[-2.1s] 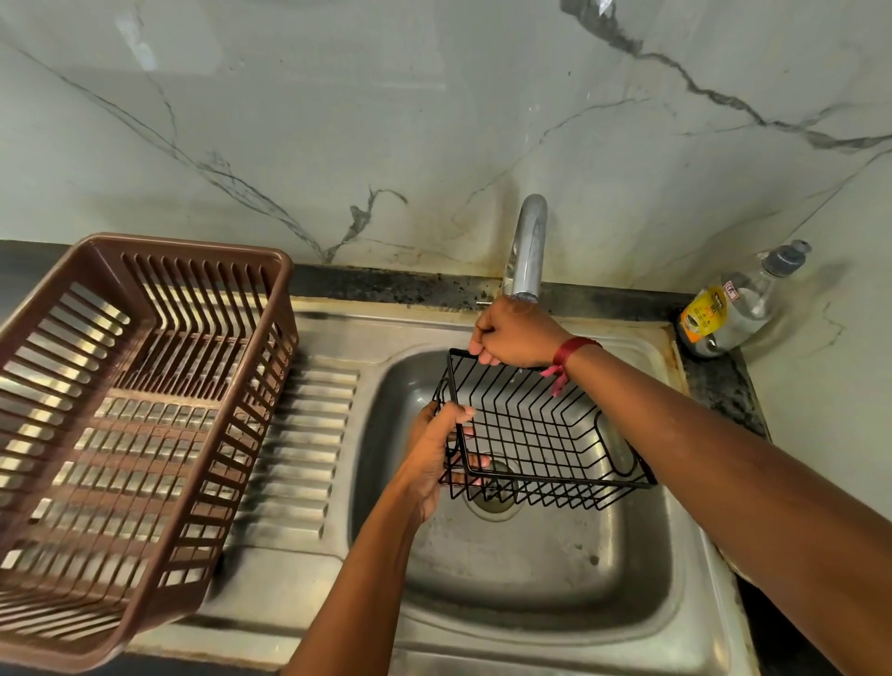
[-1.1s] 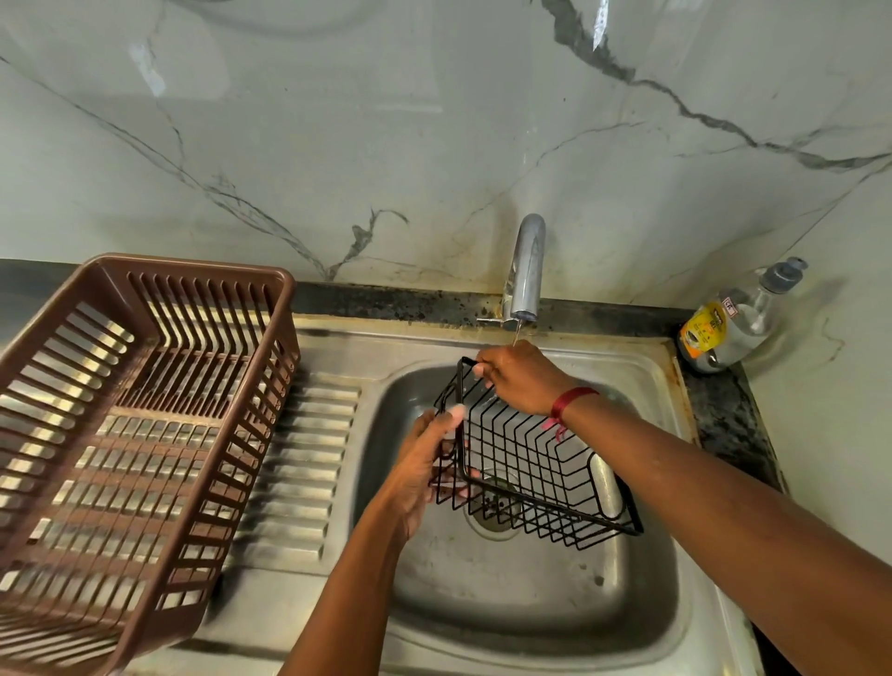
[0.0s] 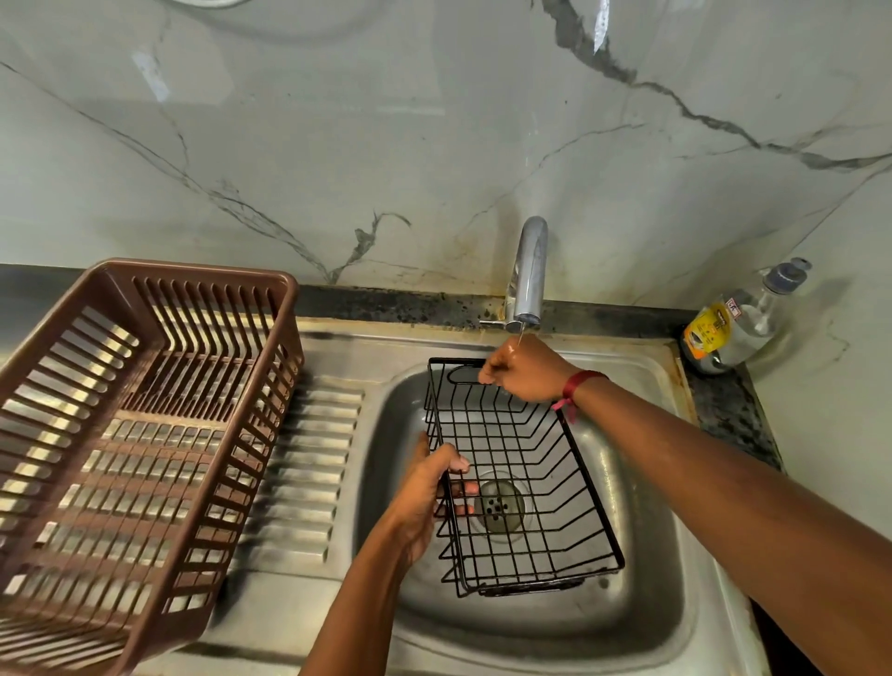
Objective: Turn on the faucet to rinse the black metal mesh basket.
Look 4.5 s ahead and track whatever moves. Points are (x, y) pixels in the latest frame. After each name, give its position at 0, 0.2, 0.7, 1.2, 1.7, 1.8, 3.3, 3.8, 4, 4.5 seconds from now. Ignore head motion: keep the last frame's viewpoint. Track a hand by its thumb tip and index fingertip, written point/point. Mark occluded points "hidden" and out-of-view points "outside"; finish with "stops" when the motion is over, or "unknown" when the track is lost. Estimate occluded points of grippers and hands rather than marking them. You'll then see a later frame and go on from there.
black wire basket: (516, 481) (524, 482) (547, 491) (514, 482) (501, 489) (498, 487) (503, 480) (512, 475) (531, 468) (533, 443)
chrome faucet handle: (493, 323) (493, 323) (493, 323) (493, 323) (493, 323) (493, 323) (512, 315) (493, 321) stops
left hand: (470, 469)/(451, 433) (476, 471)/(456, 439) (502, 472)/(474, 439) (473, 466)/(457, 461) (466, 473)/(445, 465) (464, 472)/(440, 462) (474, 489)/(428, 435) (485, 488)/(436, 427) (494, 492)/(448, 417) (497, 470)/(458, 395)
right hand: (499, 373)/(491, 386) (511, 374)/(508, 391) (491, 369)/(482, 372) (502, 375)/(499, 368) (517, 330)/(523, 338) (523, 333)/(517, 332) (523, 315)/(527, 319) (506, 376)/(497, 342) (487, 414)/(510, 377) (493, 396)/(520, 356)

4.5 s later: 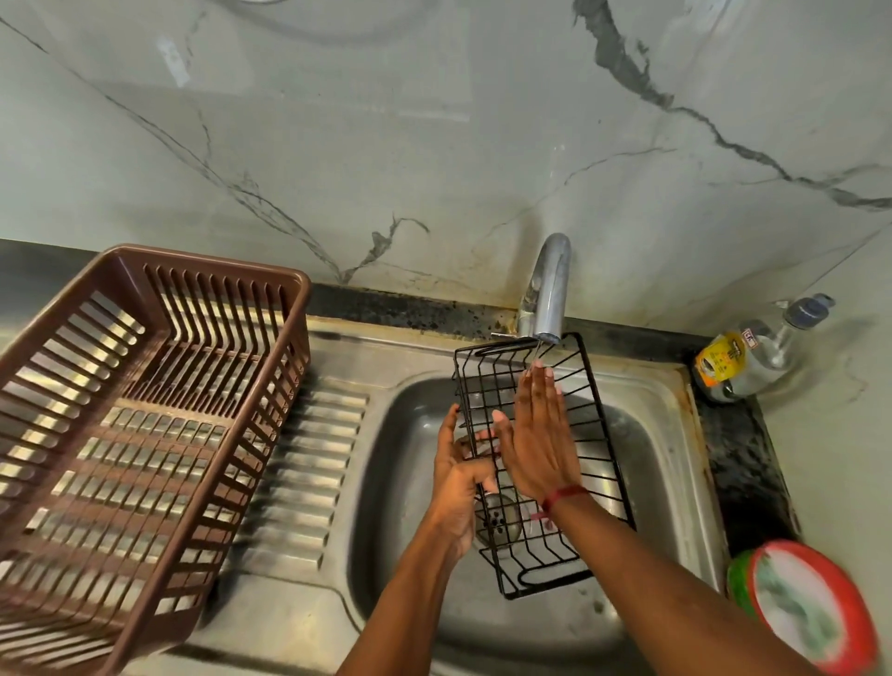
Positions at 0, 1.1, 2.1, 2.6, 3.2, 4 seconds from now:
black wire basket: (541, 463) (510, 446) (517, 475) (501, 464) (493, 447) (480, 464)
left hand: (502, 488)/(466, 407) (484, 486)/(436, 402) (460, 432)/(430, 434) (444, 485)/(397, 409) (428, 490)/(384, 401) (436, 500)/(382, 417)
right hand: (501, 411)/(531, 372) (470, 497)/(470, 430) (469, 408)/(465, 409) (459, 415)/(523, 384) (510, 413)/(537, 435) (483, 424)/(480, 431)

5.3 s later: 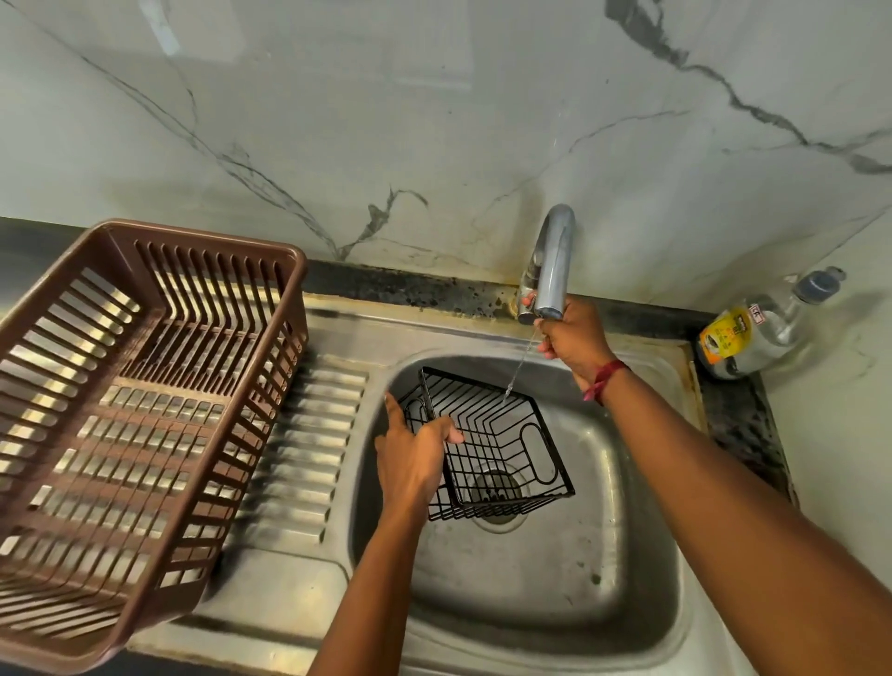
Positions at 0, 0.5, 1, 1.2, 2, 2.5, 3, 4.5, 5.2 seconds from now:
black wire basket: (484, 449) (498, 483) (513, 470) (507, 456) (482, 434) (504, 439) (491, 431) (511, 425) (504, 437)
chrome faucet handle: (527, 309) (528, 310) (528, 310) (528, 310) (528, 310) (507, 312) stops
left hand: (461, 433)/(394, 393) (457, 467)/(394, 432) (487, 425)/(437, 450) (497, 421)/(409, 415) (457, 408)/(380, 406) (482, 409)/(398, 407) (476, 404)/(404, 405) (537, 412)/(487, 414) (505, 426)/(485, 434)
right hand: (541, 328)/(542, 303) (540, 395)/(534, 375) (520, 391)/(533, 443) (508, 374)/(525, 419) (538, 309)/(556, 310) (514, 346)/(504, 315) (507, 368)/(485, 352) (491, 349)/(499, 350) (499, 357)/(493, 358)

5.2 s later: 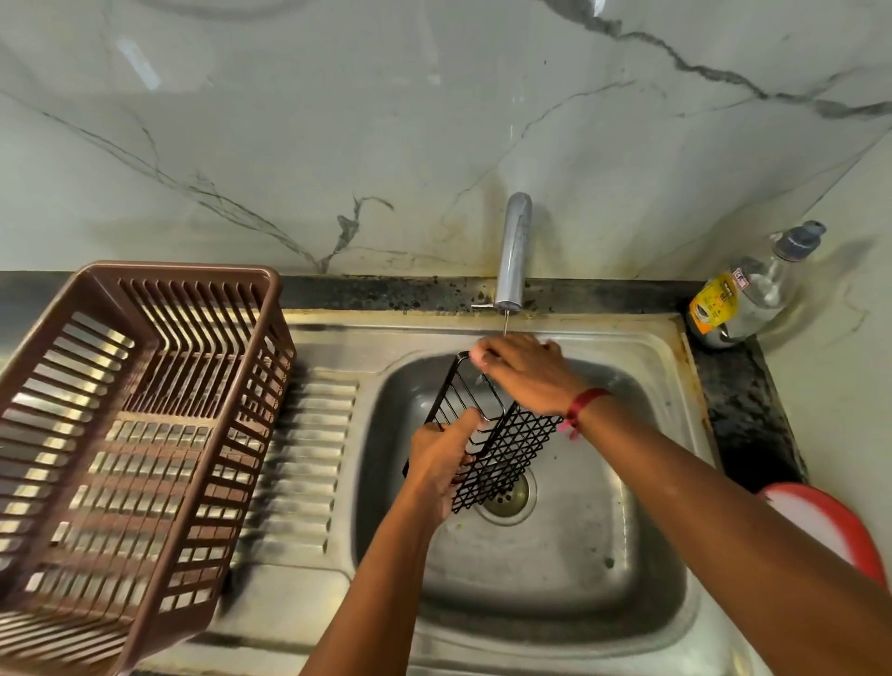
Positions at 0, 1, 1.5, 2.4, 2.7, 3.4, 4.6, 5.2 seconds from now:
black wire basket: (491, 432) (476, 413) (472, 415) (491, 422) (495, 428) (506, 414) (486, 430) (476, 409)
left hand: (489, 421)/(472, 431) (492, 409)/(403, 400) (430, 401)/(381, 397) (394, 423)/(421, 436) (414, 418)/(392, 427) (496, 389)/(428, 411) (443, 382)/(412, 396) (438, 399)/(389, 396)
right hand: (475, 353)/(476, 353) (448, 322)/(485, 348) (508, 350)/(496, 351) (517, 346)/(552, 366) (483, 345)/(524, 349) (430, 349)/(444, 350) (457, 347)/(488, 361) (540, 352)/(529, 365)

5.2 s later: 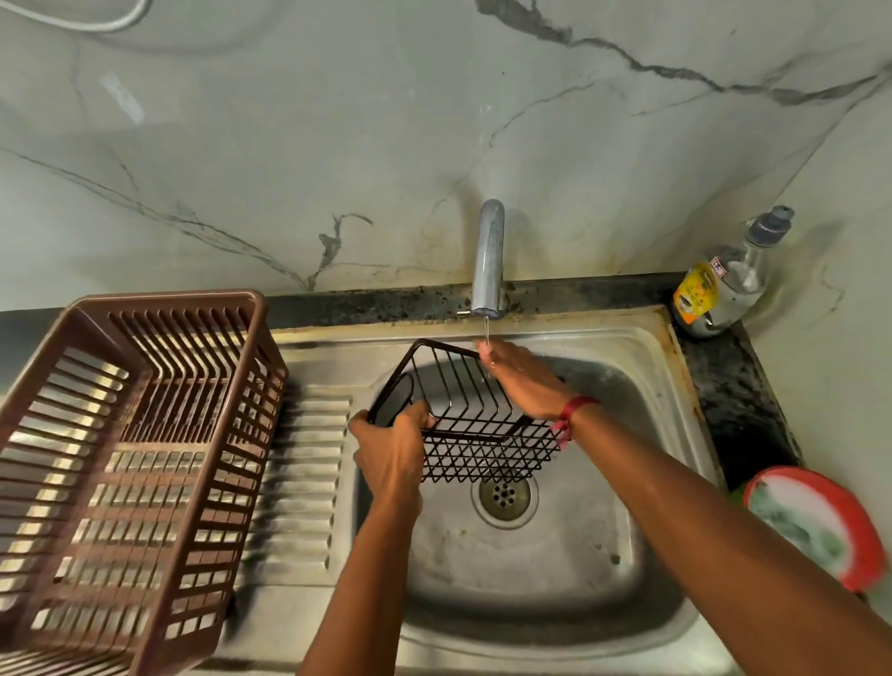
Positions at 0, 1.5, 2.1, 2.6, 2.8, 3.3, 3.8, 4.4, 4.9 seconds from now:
black wire basket: (467, 415) (475, 424) (488, 430) (466, 409) (460, 412) (442, 411) (445, 433) (452, 454) (451, 444)
chrome faucet handle: (467, 312) (467, 312) (467, 312) (467, 312) (467, 312) (467, 312) (467, 312) (468, 311) (488, 304)
left hand: (426, 408)/(380, 408) (478, 418)/(425, 410) (477, 416)/(423, 400) (474, 418)/(404, 400) (461, 424)/(398, 422) (449, 426)/(386, 433) (442, 454)/(381, 442) (456, 470)/(393, 455) (454, 458)/(397, 450)
right hand: (526, 353)/(517, 368) (556, 364)/(549, 400) (452, 414)/(435, 345) (475, 377)/(489, 326) (443, 425)/(456, 362) (462, 437)/(480, 376) (522, 393)/(524, 378) (486, 318)/(489, 306) (482, 309)/(490, 308)

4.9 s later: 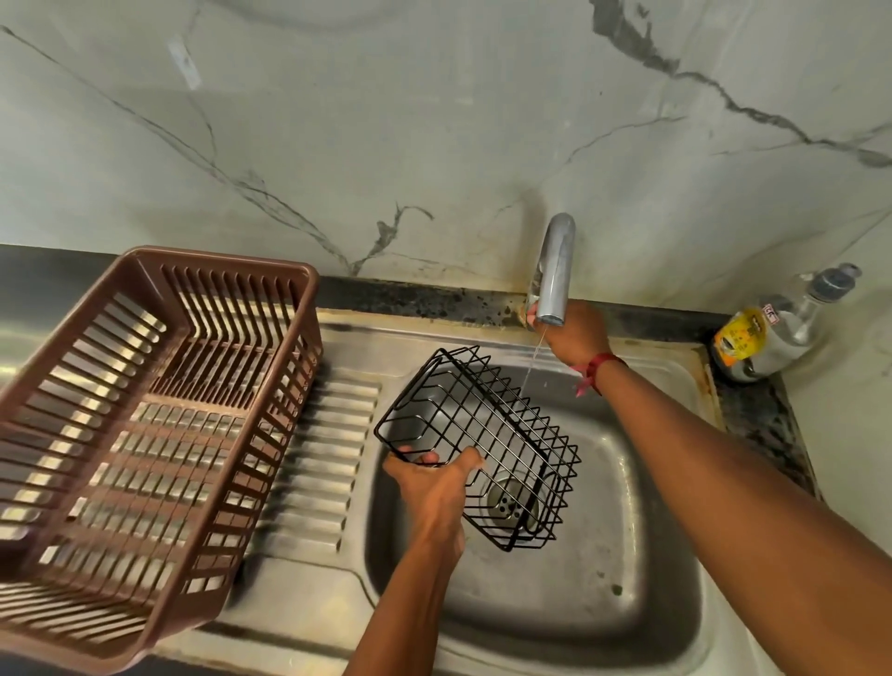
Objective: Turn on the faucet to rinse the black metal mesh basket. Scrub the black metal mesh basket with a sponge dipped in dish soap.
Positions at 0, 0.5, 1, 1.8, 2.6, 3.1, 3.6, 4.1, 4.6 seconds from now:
black wire basket: (479, 446) (488, 457) (534, 467) (532, 531) (537, 512) (577, 528) (582, 533) (590, 521) (595, 526)
soapy green sponge: (818, 587) (818, 587) (818, 587) (818, 587) (818, 587) (799, 574) (794, 575) (783, 578) (811, 581)
left hand: (482, 460)/(425, 444) (492, 481)/(418, 437) (533, 526)/(480, 437) (487, 543)/(508, 556) (562, 540)/(481, 492) (604, 543)/(519, 496) (607, 547)/(520, 502) (612, 534)/(529, 490) (615, 539)/(534, 496)
right hand: (528, 318)/(535, 319) (541, 392)/(532, 402) (599, 387)/(547, 442) (612, 546)/(593, 511) (706, 548)/(683, 528) (800, 604)/(789, 552) (805, 597)/(788, 561) (787, 582)/(774, 551) (834, 589)/(814, 565)

